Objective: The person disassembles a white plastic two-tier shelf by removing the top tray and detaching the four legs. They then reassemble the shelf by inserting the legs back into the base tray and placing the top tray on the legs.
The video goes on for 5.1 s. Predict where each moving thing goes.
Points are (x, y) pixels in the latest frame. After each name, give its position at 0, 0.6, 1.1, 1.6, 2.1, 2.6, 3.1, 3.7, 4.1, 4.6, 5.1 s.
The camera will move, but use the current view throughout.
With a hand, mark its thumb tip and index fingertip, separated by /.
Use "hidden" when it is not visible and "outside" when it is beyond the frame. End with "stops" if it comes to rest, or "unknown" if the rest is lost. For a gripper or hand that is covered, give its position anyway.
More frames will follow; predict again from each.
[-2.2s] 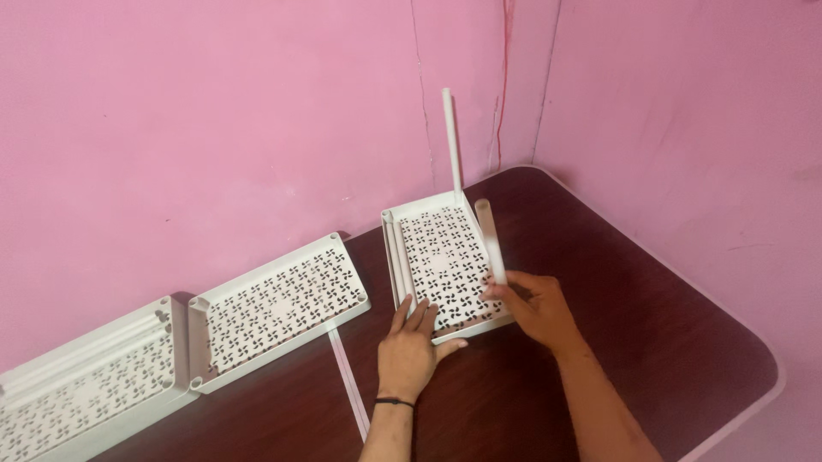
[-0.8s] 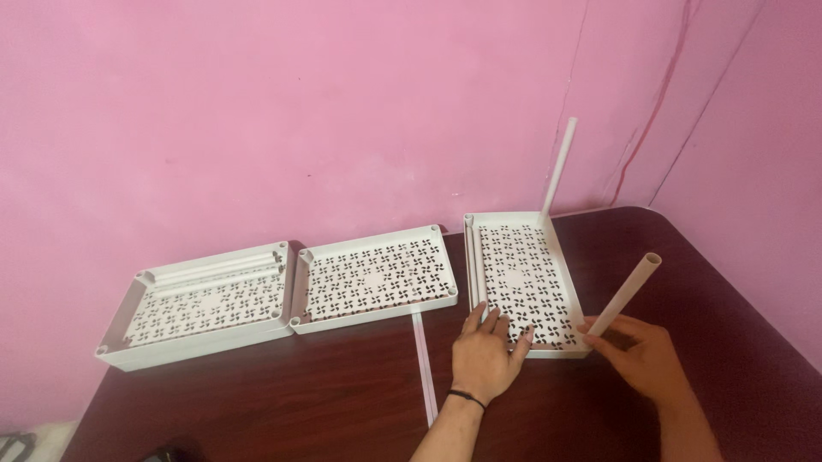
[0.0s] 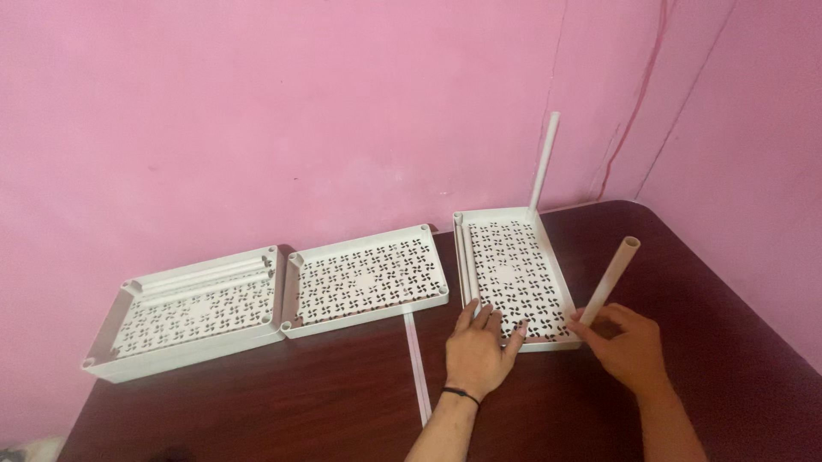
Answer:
white perforated plastic tray: (509, 276) (509, 276) (509, 276) (509, 276) (509, 283) (534, 286) (549, 306) (555, 311) (557, 319) (542, 321) (539, 318)
white plastic tube leg: (610, 281) (610, 288) (607, 288) (611, 282) (547, 288) (504, 280) (525, 287) (529, 294) (554, 305) (538, 307) (554, 307)
white plastic tube leg: (470, 266) (470, 266) (470, 266) (470, 266) (470, 266) (470, 266) (470, 266) (525, 286) (551, 298) (534, 298) (552, 294)
left hand: (524, 326)/(497, 316) (521, 328)/(497, 317) (522, 332)/(496, 315) (521, 332)/(497, 312) (497, 311)/(476, 289) (506, 327)/(489, 294) (507, 327)/(498, 320) (519, 354)/(510, 321) (509, 352)/(515, 323) (499, 348)/(501, 321) (527, 344)/(522, 308)
right hand: (572, 328)/(576, 318) (571, 335)/(575, 319) (582, 333)/(572, 316) (583, 327)/(579, 302) (541, 310)/(550, 285) (522, 315)/(517, 311) (528, 361)/(503, 337) (532, 346)/(515, 329) (613, 306)/(612, 304) (620, 300)/(675, 282) (599, 298)/(657, 266)

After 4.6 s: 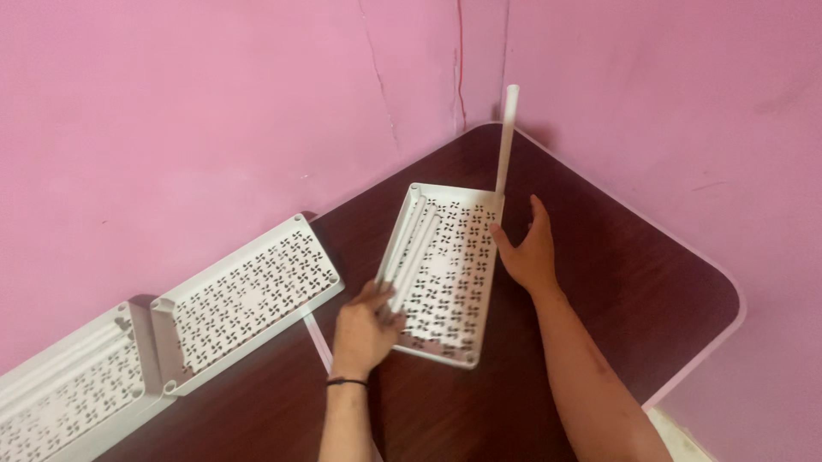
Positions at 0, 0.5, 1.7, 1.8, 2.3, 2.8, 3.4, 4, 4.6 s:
white perforated plastic tray: (441, 269) (439, 267) (436, 281) stops
white plastic tube leg: (506, 141) (506, 141) (527, 158) (524, 159) (527, 156) (530, 161) (528, 156) stops
white plastic tube leg: (408, 258) (425, 248) (408, 246) stops
left hand: (396, 315)/(391, 288) (419, 302)/(406, 269) (436, 307)/(412, 276) (441, 310)/(412, 272) (471, 331)/(409, 275) (471, 340)/(409, 280) (471, 335)/(408, 275) (471, 335)/(407, 275) (471, 333)/(402, 269)
right hand: (494, 230)/(536, 197) (474, 235)/(516, 188) (505, 205)/(514, 201) (504, 207)/(513, 203) (503, 199)/(516, 192) (510, 203)/(514, 189) (507, 195)/(527, 196) (507, 195)/(514, 184) (501, 200)/(513, 192)

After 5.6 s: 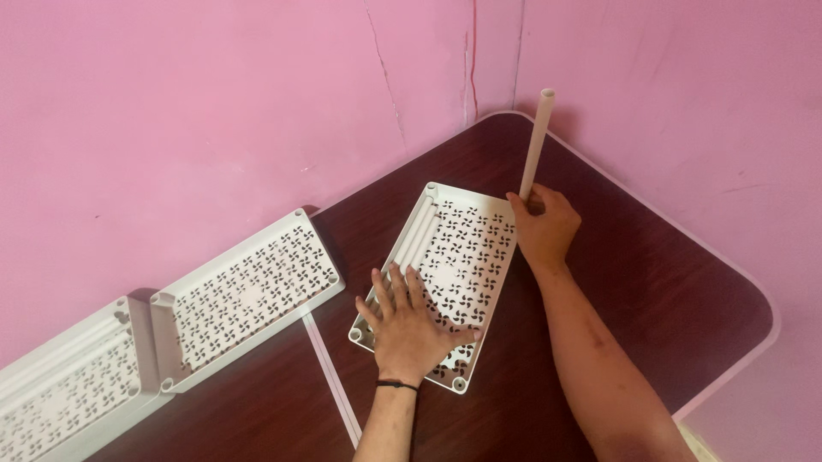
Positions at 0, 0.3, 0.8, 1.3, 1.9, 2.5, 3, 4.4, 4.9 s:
left hand: (481, 334)/(404, 268) (482, 333)/(406, 269) (480, 333)/(404, 268) (481, 335)/(399, 270) (479, 334)/(394, 278) (485, 328)/(391, 284) (483, 324)/(392, 284) (412, 304)/(397, 273) (408, 307)/(398, 279)

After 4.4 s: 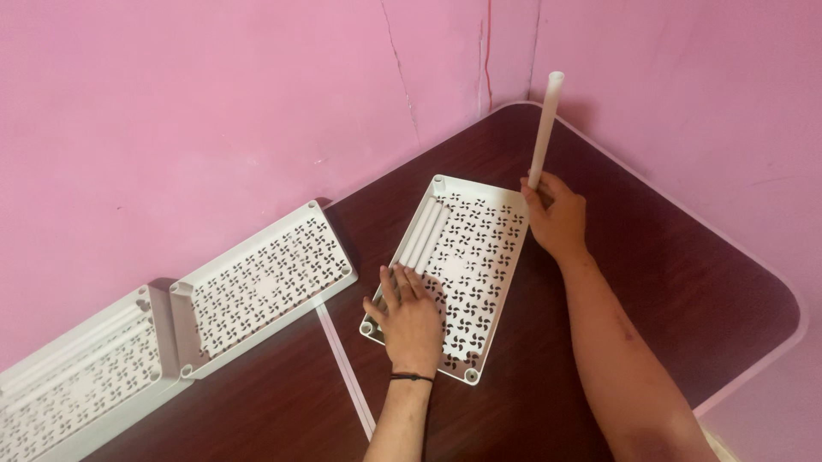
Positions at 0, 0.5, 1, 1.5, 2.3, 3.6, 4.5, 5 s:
white perforated plastic tray: (451, 272) (449, 272) (447, 271) (450, 276) (450, 274) (459, 269) (411, 283) (255, 280)
white plastic tube leg: (545, 131) (541, 132) (534, 133) (535, 134) (537, 129) (455, 254) (272, 315) (272, 315)
left hand: (418, 300)/(402, 269) (413, 302)/(403, 275) (418, 301)/(404, 271) (415, 306)/(402, 274) (492, 325)/(427, 269) (395, 296)/(376, 287) (345, 326)/(294, 293) (208, 333)/(175, 324)
right hand: (522, 189)/(528, 173) (521, 188)/(530, 178) (515, 190)/(531, 178) (520, 192)/(524, 179) (525, 187)/(529, 170) (416, 300)/(417, 281) (498, 208)/(507, 209) (347, 235)/(359, 243)

